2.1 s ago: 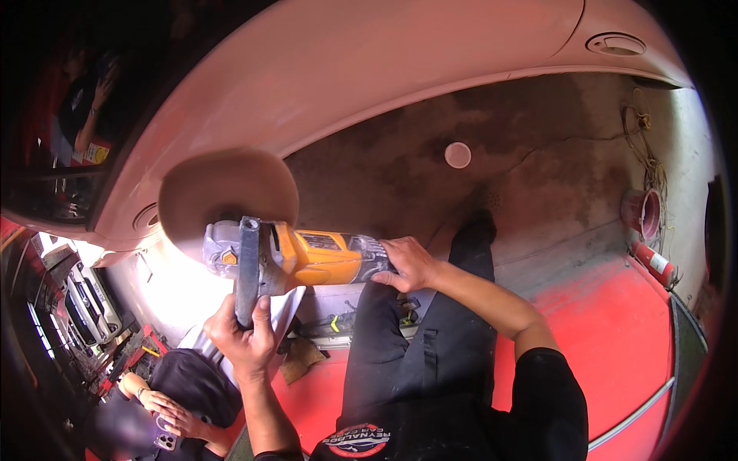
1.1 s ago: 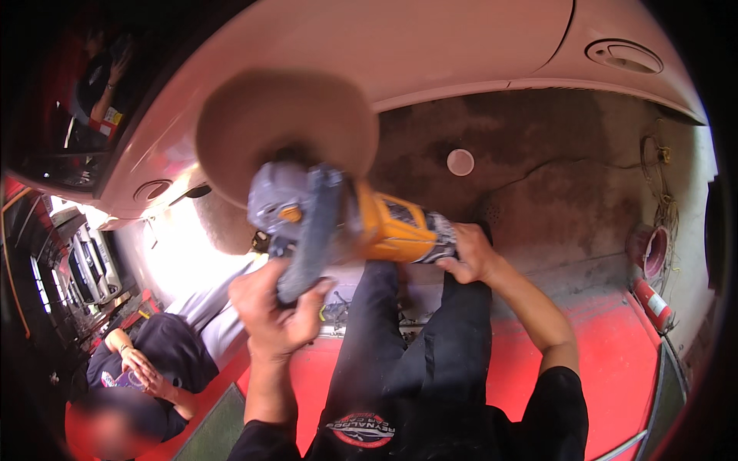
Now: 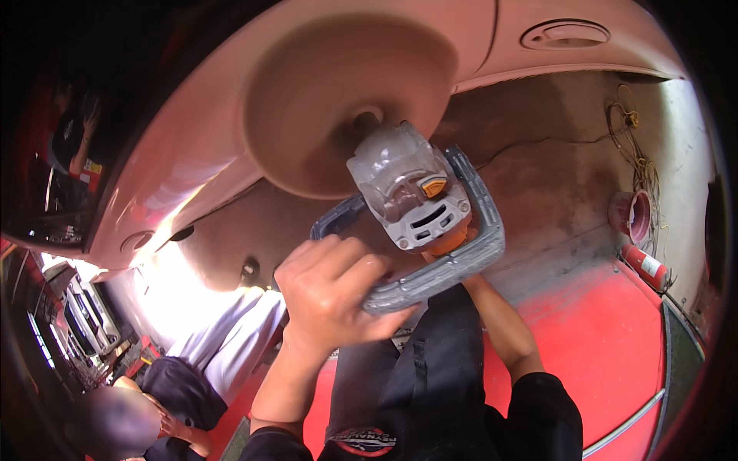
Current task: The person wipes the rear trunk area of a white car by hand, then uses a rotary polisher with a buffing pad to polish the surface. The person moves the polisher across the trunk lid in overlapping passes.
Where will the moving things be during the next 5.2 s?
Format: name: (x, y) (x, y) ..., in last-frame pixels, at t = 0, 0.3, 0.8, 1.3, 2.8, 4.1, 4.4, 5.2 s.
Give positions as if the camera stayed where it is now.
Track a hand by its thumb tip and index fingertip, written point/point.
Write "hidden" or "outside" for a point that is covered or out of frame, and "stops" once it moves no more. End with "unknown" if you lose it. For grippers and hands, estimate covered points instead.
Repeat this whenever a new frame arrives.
orange and gray rotary polisher with buffing pad: (406, 184) (270, 247) (231, 250) (299, 211) (362, 182) (553, 151) (359, 203) (520, 155)
left hand: (407, 284)/(376, 272) (256, 311)/(237, 315) (224, 319)/(213, 313) (329, 281)/(308, 291) (383, 268)/(365, 292) (559, 256)/(558, 251) (302, 322)/(298, 332) (528, 282)/(508, 285)
right hand: (422, 258)/(431, 221) (337, 278)/(346, 247) (286, 264)/(291, 236) (344, 236)/(342, 205) (399, 259)/(405, 227) (611, 255)/(614, 211) (510, 271)/(523, 235) (590, 260)/(597, 221)

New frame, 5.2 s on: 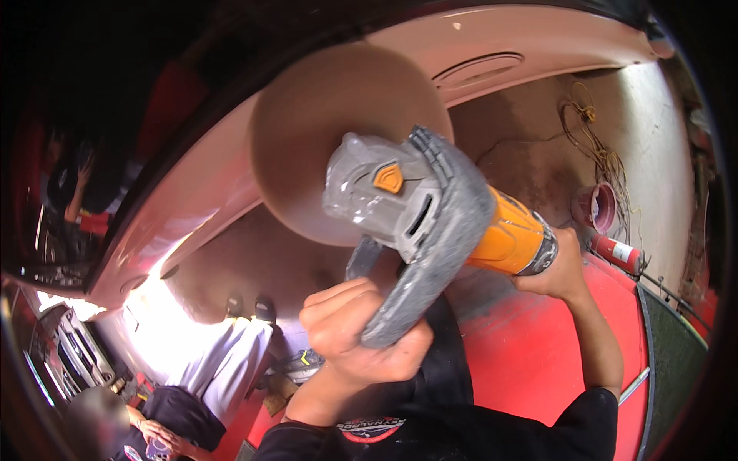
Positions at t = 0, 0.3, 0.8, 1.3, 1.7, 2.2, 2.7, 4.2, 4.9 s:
orange and gray rotary polisher with buffing pad: (421, 202) (284, 263) (218, 295) (401, 212) (354, 216) (224, 281) (171, 308) (338, 265) (205, 326)
left hand: (404, 309)/(385, 313) (255, 347)/(249, 350) (194, 369)/(196, 374) (378, 324)/(367, 322) (324, 327)/(323, 326) (206, 352)/(204, 354) (167, 357)/(167, 352) (306, 369)/(301, 365) (203, 383)/(203, 379)
right hand: (515, 273)/(520, 236) (404, 310)/(416, 278) (336, 325)/(356, 291) (515, 275)/(521, 236) (489, 274)/(497, 234) (339, 323)/(354, 280) (254, 338)/(267, 306) (456, 311)/(471, 273) (326, 345)/(341, 310)

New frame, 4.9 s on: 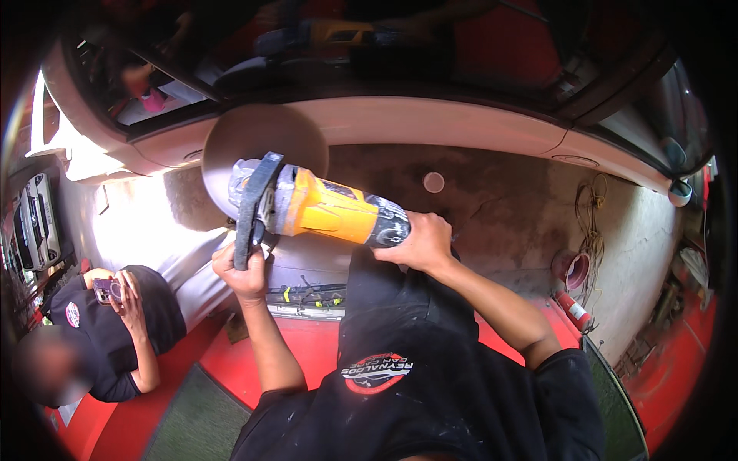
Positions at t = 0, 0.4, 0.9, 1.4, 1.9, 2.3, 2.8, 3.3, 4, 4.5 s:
orange and gray rotary polisher with buffing pad: (286, 198) (261, 198) (279, 194) (295, 191) (410, 174) (370, 174) (263, 211) (213, 218) (339, 206) (229, 216)
left hand: (256, 248)/(254, 247) (230, 248)/(228, 251) (249, 245)/(247, 246) (262, 243)/(260, 240) (389, 242)/(371, 239) (349, 248)/(335, 243) (234, 256)/(229, 254) (194, 250)/(189, 251) (320, 257)/(307, 260) (203, 251)/(194, 249)
right hand: (381, 249)/(398, 229) (357, 244)/(376, 225) (367, 246)/(383, 226) (370, 243)/(387, 226) (452, 244)/(466, 222) (419, 242)/(432, 220) (319, 254)/(333, 234) (276, 250)/(287, 229) (380, 257)/(396, 233) (290, 240)/(305, 220)

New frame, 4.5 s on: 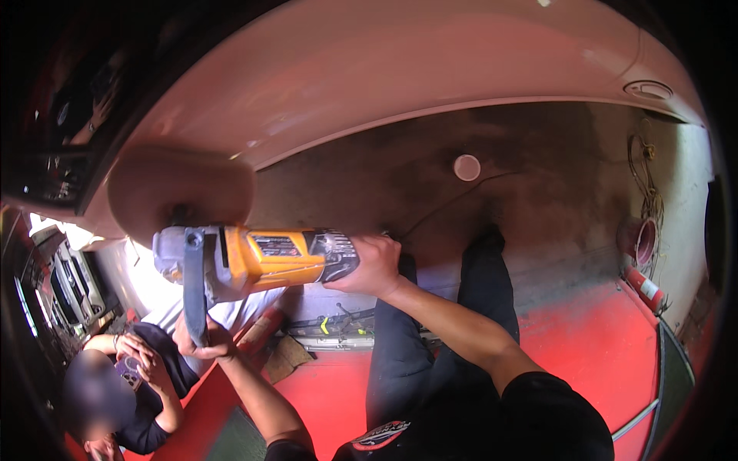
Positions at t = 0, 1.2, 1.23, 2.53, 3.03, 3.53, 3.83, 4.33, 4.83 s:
orange and gray rotary polisher with buffing pad: (225, 258) (404, 202) (407, 202) (504, 156) (545, 163) (496, 175) (459, 180) (411, 185) (374, 194)
left hand: (197, 314)/(187, 312) (436, 303)/(382, 303) (440, 301)/(387, 302) (565, 245)/(560, 262) (595, 251)/(588, 246) (527, 269)/(511, 257) (482, 274)/(462, 266) (410, 265)/(387, 275) (355, 263)/(332, 283)
right hand: (323, 278)/(341, 246) (457, 261)/(469, 221) (459, 261)/(471, 221) (509, 239)/(515, 212) (505, 234)/(516, 200) (465, 241)/(480, 212) (440, 244)/(455, 211) (407, 249)/(430, 209) (391, 246)/(394, 220)

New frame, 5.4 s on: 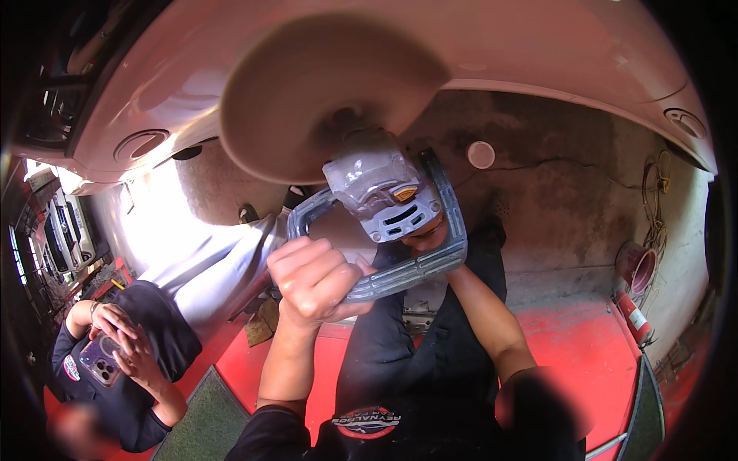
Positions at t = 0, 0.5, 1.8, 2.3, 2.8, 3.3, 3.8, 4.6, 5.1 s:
orange and gray rotary polisher with buffing pad: (378, 184) (345, 197) (306, 198) (564, 191) (615, 189) (343, 195) (415, 167) (575, 151) (464, 129)
left hand: (362, 267)/(343, 277) (326, 272)/(309, 285) (283, 299)/(258, 291) (625, 286)/(619, 310) (637, 296)/(646, 277) (366, 305)/(322, 294) (459, 264)/(435, 264) (597, 244)/(598, 231) (519, 239)/(503, 220)
right hand: (406, 219)/(411, 208) (389, 235)/(397, 203) (381, 252)/(403, 211) (533, 265)/(529, 236) (554, 270)/(561, 241) (359, 247)/(382, 209) (392, 228)/(405, 197) (495, 199)/(491, 174) (398, 199)/(405, 180)

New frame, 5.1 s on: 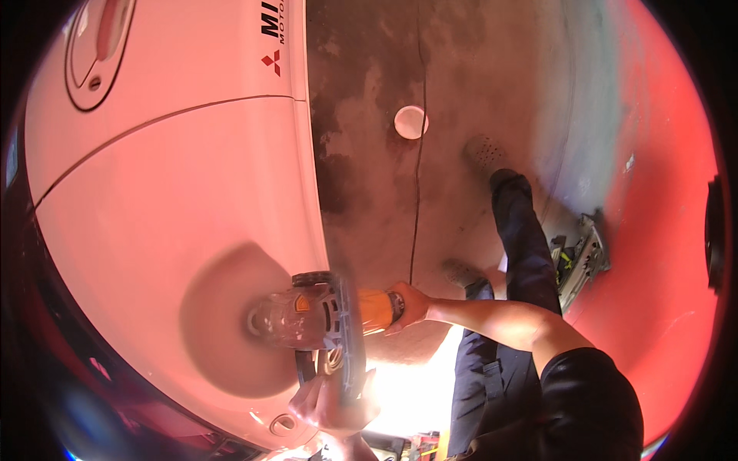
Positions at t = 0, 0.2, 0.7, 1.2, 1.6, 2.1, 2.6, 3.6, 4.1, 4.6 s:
orange and gray rotary polisher with buffing pad: (309, 317) (301, 281) (280, 226) (288, 232) (292, 216) (295, 261) (299, 291) (314, 323) (334, 308) (343, 326)
left hand: (373, 366)/(344, 383) (388, 340)/(351, 351) (388, 281)/(347, 278) (404, 282)/(357, 275) (398, 259)/(362, 249) (397, 312)/(354, 305) (392, 346)/(352, 339) (385, 372)/(359, 368) (386, 384)/(363, 382) (388, 394)/(367, 404)
right hand: (386, 334)/(380, 308) (383, 317)/(371, 290) (370, 289)/(361, 254) (382, 288)/(367, 259) (382, 281)/(362, 254) (384, 301)/(370, 273) (385, 309)/(370, 283) (391, 324)/(374, 296) (400, 322)/(382, 294) (405, 322)/(386, 295)

